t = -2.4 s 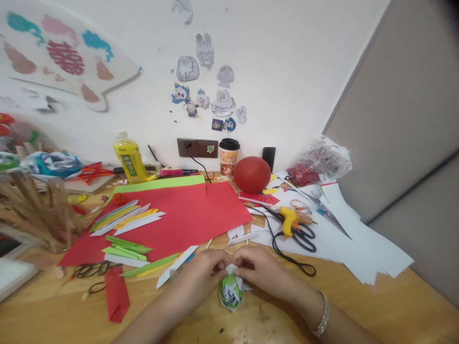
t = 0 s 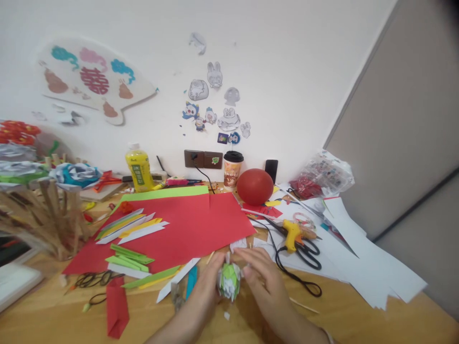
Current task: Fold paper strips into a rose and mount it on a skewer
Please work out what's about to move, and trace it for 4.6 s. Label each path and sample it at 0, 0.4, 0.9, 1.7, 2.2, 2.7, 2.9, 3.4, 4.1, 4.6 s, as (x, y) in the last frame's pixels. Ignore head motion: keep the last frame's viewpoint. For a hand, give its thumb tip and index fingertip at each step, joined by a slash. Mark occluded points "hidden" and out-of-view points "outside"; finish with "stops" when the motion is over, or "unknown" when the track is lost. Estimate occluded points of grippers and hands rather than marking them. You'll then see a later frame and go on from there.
green and white paper rose: (229, 280) (232, 293) (231, 302) (236, 297) (239, 307) (242, 302) (242, 303) (242, 306) (242, 303) (240, 308)
right hand: (242, 269)/(230, 258) (233, 274)/(230, 275) (229, 285)/(229, 281) (237, 276)/(238, 276) (233, 285)/(241, 281) (234, 279)/(240, 277) (234, 284)/(239, 277) (233, 291)/(238, 280) (234, 293)/(237, 279) (234, 285)/(240, 282)

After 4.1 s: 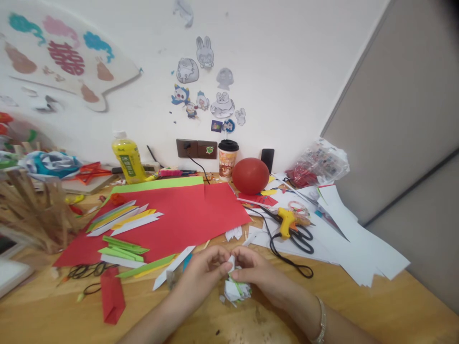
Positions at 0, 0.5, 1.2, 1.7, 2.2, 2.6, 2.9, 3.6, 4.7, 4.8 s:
green and white paper rose: (236, 288) (234, 292) (232, 294) (232, 292) (231, 295) (231, 294) (231, 268) (219, 268) (227, 260) (227, 259)
left hand: (233, 262)/(230, 268) (239, 272)/(233, 269) (232, 273)/(224, 277) (229, 274)/(230, 272) (229, 273)/(226, 280) (228, 269)/(227, 281) (228, 244)/(241, 262) (219, 239)/(227, 246) (232, 264)/(233, 242) (230, 264)/(231, 241)
right hand: (228, 278)/(231, 265) (228, 271)/(235, 268) (231, 278)/(232, 272) (229, 273)/(232, 268) (232, 274)/(231, 278) (233, 271)/(232, 275) (237, 252)/(239, 254) (226, 263)/(212, 251) (234, 262)/(229, 243) (233, 261)/(232, 246)

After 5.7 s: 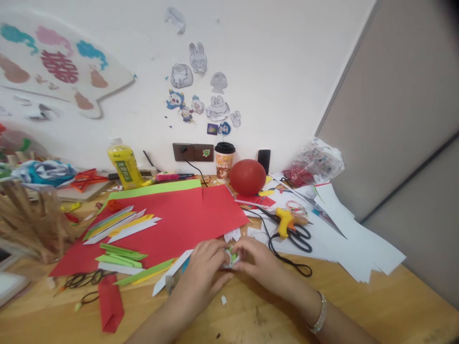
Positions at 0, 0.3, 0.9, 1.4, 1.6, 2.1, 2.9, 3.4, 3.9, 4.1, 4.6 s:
green and white paper rose: (230, 257) (226, 257) (223, 259) (223, 267) (223, 259) (224, 265) (226, 264) (226, 264) (221, 261) (218, 258) (224, 258)
left hand: (229, 270)/(232, 266) (227, 260)/(229, 261) (226, 259)/(226, 267) (227, 254)/(231, 253) (218, 242)/(223, 237) (225, 244)/(224, 254) (221, 248)/(230, 240) (221, 250)/(229, 242) (229, 272)/(223, 238) (224, 265)/(218, 235) (224, 268)/(227, 239)
right hand: (232, 266)/(232, 259) (230, 261)/(235, 250) (227, 260)/(234, 260) (228, 256)/(234, 262) (230, 258)/(233, 262) (224, 274)/(225, 263) (221, 274)/(222, 251) (224, 267)/(224, 253) (237, 264)/(231, 248) (233, 271)/(222, 245) (230, 266)/(229, 251)

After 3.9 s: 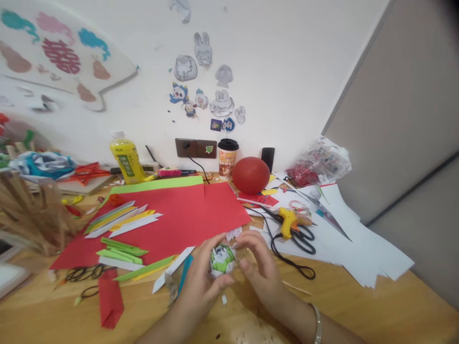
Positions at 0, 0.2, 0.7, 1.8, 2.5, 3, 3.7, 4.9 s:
green and white paper rose: (222, 260) (219, 257) (225, 257) (229, 277) (227, 280) (228, 275) (230, 279) (234, 292)
left hand: (230, 272)/(225, 237) (226, 265)/(220, 233) (225, 267)/(229, 237) (234, 258)/(232, 256) (238, 258)/(238, 265) (236, 255)/(237, 264) (234, 261)/(223, 266) (226, 277)/(226, 281)
right hand: (239, 265)/(233, 247) (235, 271)/(224, 245) (232, 266)/(231, 251) (232, 256)/(234, 260) (234, 258)/(237, 263) (237, 253)/(239, 256) (229, 262)/(230, 262) (235, 274)/(231, 270)

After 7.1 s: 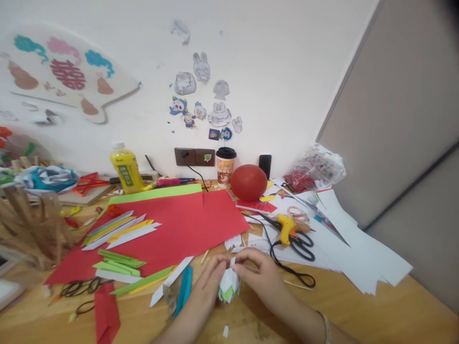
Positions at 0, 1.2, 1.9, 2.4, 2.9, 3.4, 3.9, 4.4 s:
green and white paper rose: (228, 284) (225, 284) (215, 289) (219, 287) (220, 275) (221, 269) (211, 272) (210, 270)
right hand: (233, 266)/(233, 267) (242, 248)/(243, 259) (241, 257)/(240, 262) (228, 279)/(230, 286) (233, 262)/(232, 261) (231, 266)/(226, 259) (248, 246)/(236, 250) (243, 245)/(241, 251)

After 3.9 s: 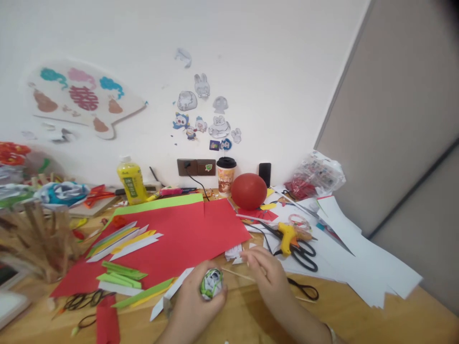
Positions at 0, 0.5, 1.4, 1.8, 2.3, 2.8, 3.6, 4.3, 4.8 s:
green and white paper rose: (212, 283) (210, 280) (224, 286) (223, 287) (224, 295) (231, 306) (231, 306) (228, 299) (231, 301)
small folded white paper petal: (239, 260) (239, 260) (239, 260) (239, 260) (239, 260) (239, 260) (237, 264) (236, 273) (232, 268)
left hand: (222, 284)/(223, 275) (223, 275)/(220, 270) (230, 298)/(232, 271) (229, 300)/(228, 275) (222, 269)/(222, 281) (222, 284)/(225, 288) (228, 286)/(232, 292) (225, 283)/(231, 284) (227, 290)/(236, 281)
right hand: (248, 256)/(236, 261) (243, 255)/(241, 261) (232, 269)/(230, 276) (240, 273)/(241, 275) (247, 268)/(244, 271) (250, 259)/(249, 257) (249, 265)/(243, 264) (235, 278)/(228, 278) (236, 273)/(235, 285)

